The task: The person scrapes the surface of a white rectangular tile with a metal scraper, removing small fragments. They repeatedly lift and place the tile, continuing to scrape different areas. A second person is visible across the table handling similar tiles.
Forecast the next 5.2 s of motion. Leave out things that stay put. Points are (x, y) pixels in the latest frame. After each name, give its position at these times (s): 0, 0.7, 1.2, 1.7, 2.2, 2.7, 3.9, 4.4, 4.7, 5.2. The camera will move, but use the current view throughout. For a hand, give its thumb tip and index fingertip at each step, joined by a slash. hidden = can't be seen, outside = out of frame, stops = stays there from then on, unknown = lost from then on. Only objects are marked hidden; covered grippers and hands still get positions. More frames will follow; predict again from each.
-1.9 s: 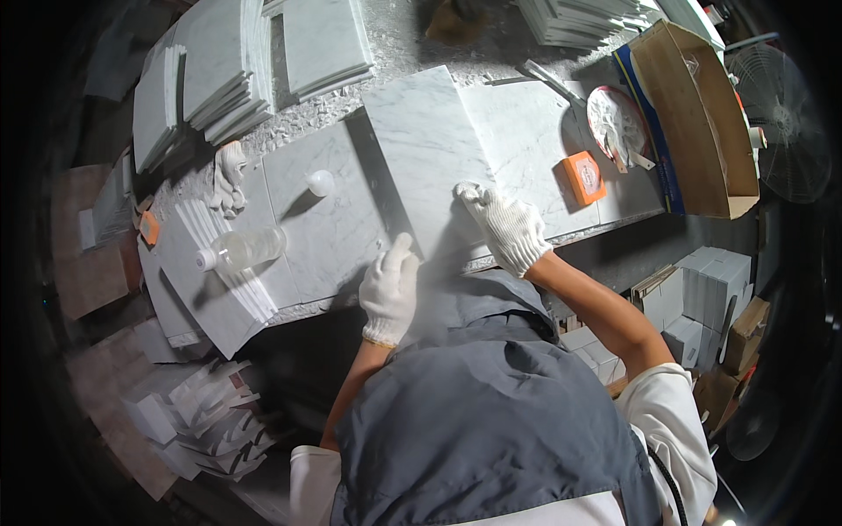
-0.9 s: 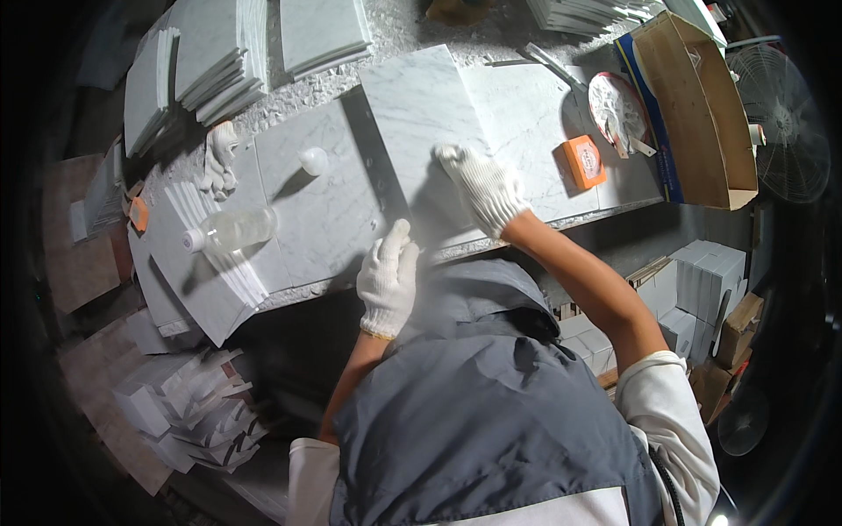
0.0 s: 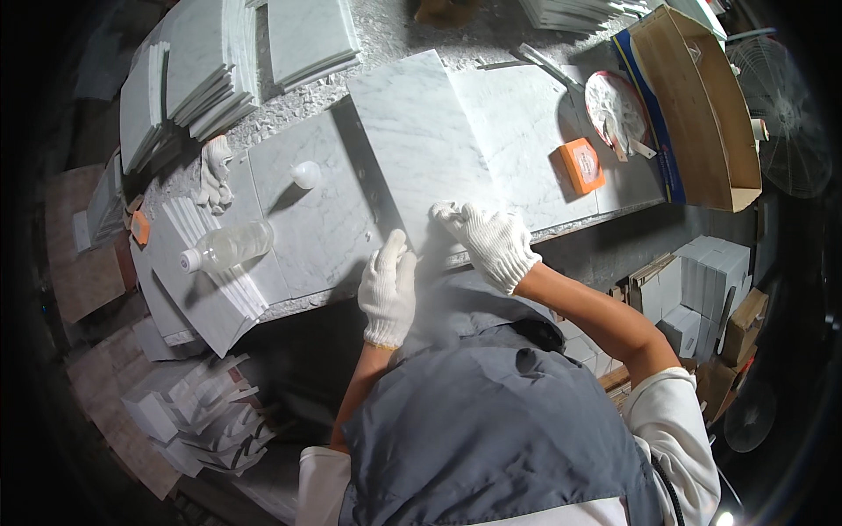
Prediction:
small grey sandpaper piece: (441, 210) (453, 123) (472, 155) (424, 211) (522, 119) (531, 133) (526, 109) (522, 106) (570, 48) (499, 152)
left hand: (411, 257)/(398, 234) (404, 248)/(392, 227) (392, 251)/(377, 228) (409, 244)/(397, 220) (389, 259)/(381, 240) (404, 243)/(401, 232) (413, 233)/(389, 221) (413, 232)/(388, 220) (413, 229)/(391, 215) (415, 235)/(388, 224)
right hand: (454, 219)/(436, 195) (467, 144)/(460, 131) (481, 170)/(473, 165) (438, 225)/(435, 214) (524, 142)/(517, 122) (530, 152)/(527, 128) (523, 129)/(531, 101) (518, 125)/(526, 107) (573, 81)/(580, 57) (520, 135)/(520, 115)

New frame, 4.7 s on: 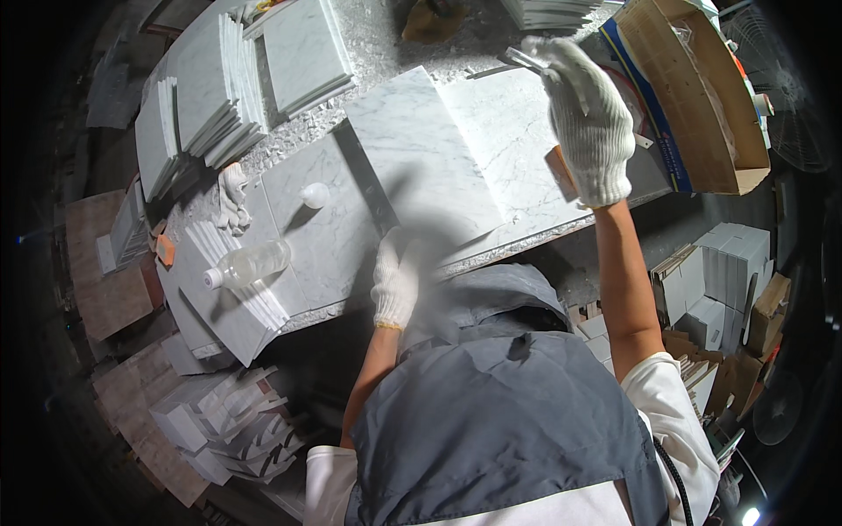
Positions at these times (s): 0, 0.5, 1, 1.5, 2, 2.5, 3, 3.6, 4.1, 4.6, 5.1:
white marble tile: (422, 160) (423, 161) (421, 162) (415, 167) (426, 176) outside outside outside outside outside hidden
small grey sandpaper piece: (537, 50) (494, 159) stops
left hand: (417, 240)/(398, 227) (420, 245)/(397, 235) (416, 233)/(391, 227) (406, 220)/(392, 230) (426, 246)/(392, 249) (573, 141)/(543, 108) (441, 170)/(425, 149) (443, 185)/(418, 165) (450, 165)/(432, 146) (471, 155)/(449, 137) (427, 104)/(414, 74)
right hand: (548, 81)/(552, 56) (514, 140)/(513, 120) (480, 222)/(480, 194) (453, 207)/(476, 159) (482, 162)/(475, 177) (708, 23)/(707, 29) outside outside outside outside (606, 218)/(587, 220)

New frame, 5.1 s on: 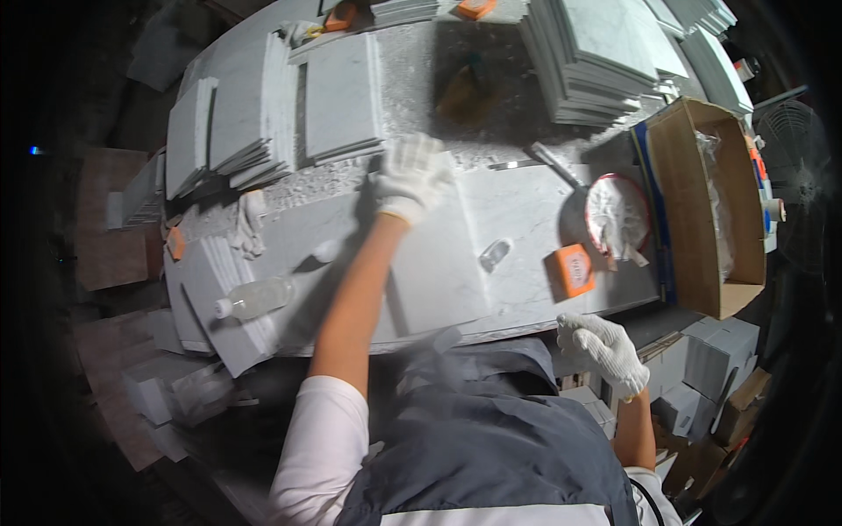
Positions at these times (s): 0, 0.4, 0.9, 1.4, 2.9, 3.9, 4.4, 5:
metal scraper blade: (608, 247) (608, 247) (608, 247) (608, 247) (608, 244) (604, 227) (603, 233) (464, 241)
left hand: (447, 181)/(442, 149) (461, 246)/(462, 212) (473, 316)/(481, 272) (488, 316)/(492, 275) (452, 291)/(453, 266) (454, 293)/(454, 269) (455, 290)/(454, 269) (436, 314)/(436, 302)
right hand: (580, 334)/(565, 328) (533, 347)/(524, 335) (530, 335)/(523, 326) (537, 323)/(534, 315) (600, 260)/(618, 246) (608, 243)/(609, 235) (608, 252)/(610, 242) (481, 257)/(481, 240)

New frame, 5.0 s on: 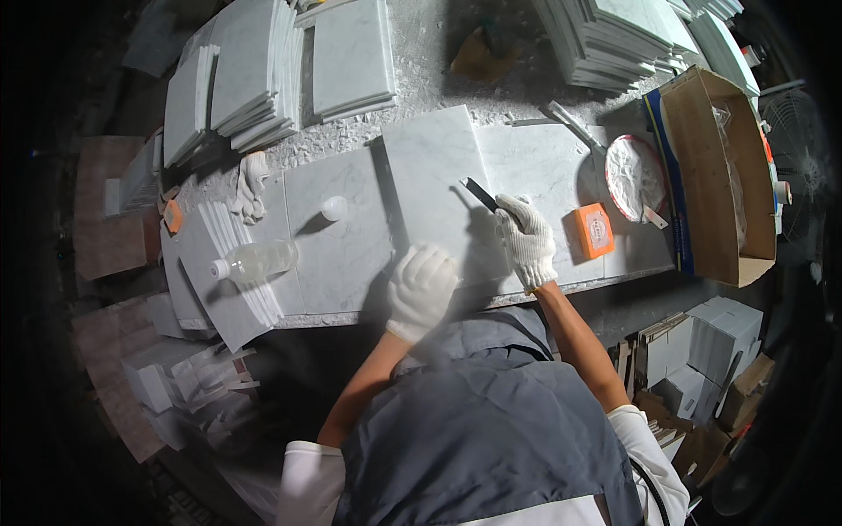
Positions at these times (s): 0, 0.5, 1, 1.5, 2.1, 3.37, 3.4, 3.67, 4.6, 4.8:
metal scraper blade: (482, 196) (501, 214) (490, 219) (472, 200) (465, 181) (473, 231) stops
small white glue bottle: (334, 208) (334, 208) (340, 214) (389, 248) (392, 253) (420, 205) (422, 202) (422, 199) (431, 197) (431, 198)
left hand: (451, 275)/(452, 261) (365, 235)/(329, 228) (358, 212)/(341, 206) (410, 253)/(390, 241) (414, 256)/(392, 242) (420, 219)/(405, 195) (420, 218)/(406, 193) (424, 212)/(410, 191) (420, 204)/(413, 200) (421, 205)/(413, 200)
right hand: (500, 214)/(499, 196) (511, 234)/(505, 224) (506, 235)/(498, 225) (484, 222)/(477, 200) (478, 203)/(471, 188) (478, 259)/(474, 227) stops

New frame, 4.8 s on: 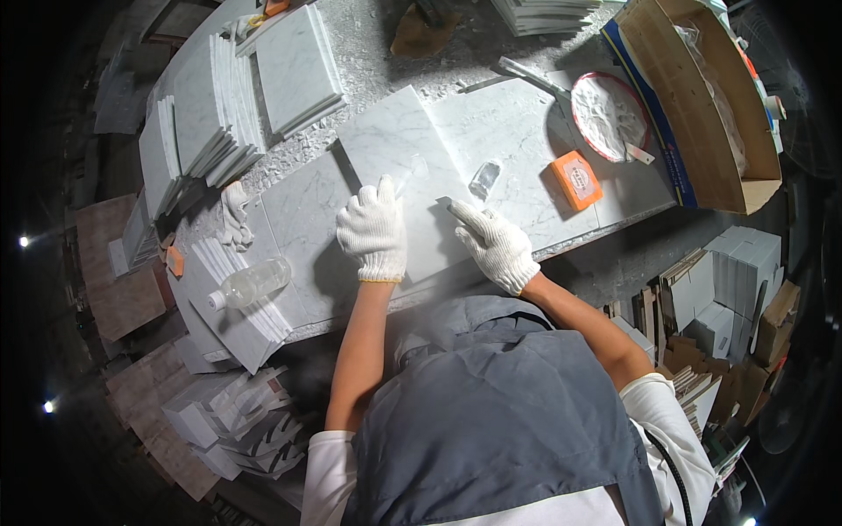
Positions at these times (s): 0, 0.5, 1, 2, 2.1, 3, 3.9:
metal scraper blade: (449, 205) (448, 205) (448, 204) (450, 204) (452, 206) (475, 223) (491, 232)
small white glue bottle: (397, 185) (399, 185) (400, 184) (397, 191) (397, 191) (309, 215) (307, 213)
left hand: (391, 194)/(382, 192) (393, 195)/(382, 191) (392, 194)/(384, 192) (389, 201)/(383, 197) (388, 200)/(383, 197) (322, 211)/(302, 215) (443, 202)/(411, 150)

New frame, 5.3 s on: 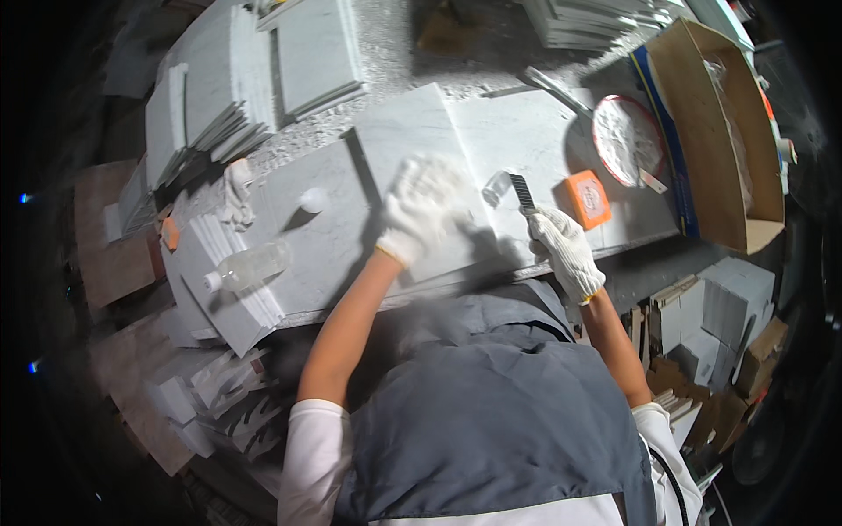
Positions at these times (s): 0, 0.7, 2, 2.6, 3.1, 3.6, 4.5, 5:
metal scraper blade: (524, 193) (442, 146) (430, 142) (422, 166) (502, 160) (554, 193) (591, 196) (591, 196)
left hand: (420, 178)/(416, 145) (441, 235)/(421, 207) (443, 236)/(425, 208) (440, 235)/(423, 209) (465, 256)/(454, 215) (450, 202)/(453, 169) (455, 218)/(442, 187) (459, 225)/(452, 198)
right hand: (535, 221)/(526, 213) (457, 174)/(450, 155) (451, 157)/(427, 148) (443, 165)/(431, 151) (517, 188)/(513, 161) (554, 220)/(547, 215) (611, 168)/(620, 148) (511, 183)/(507, 167)

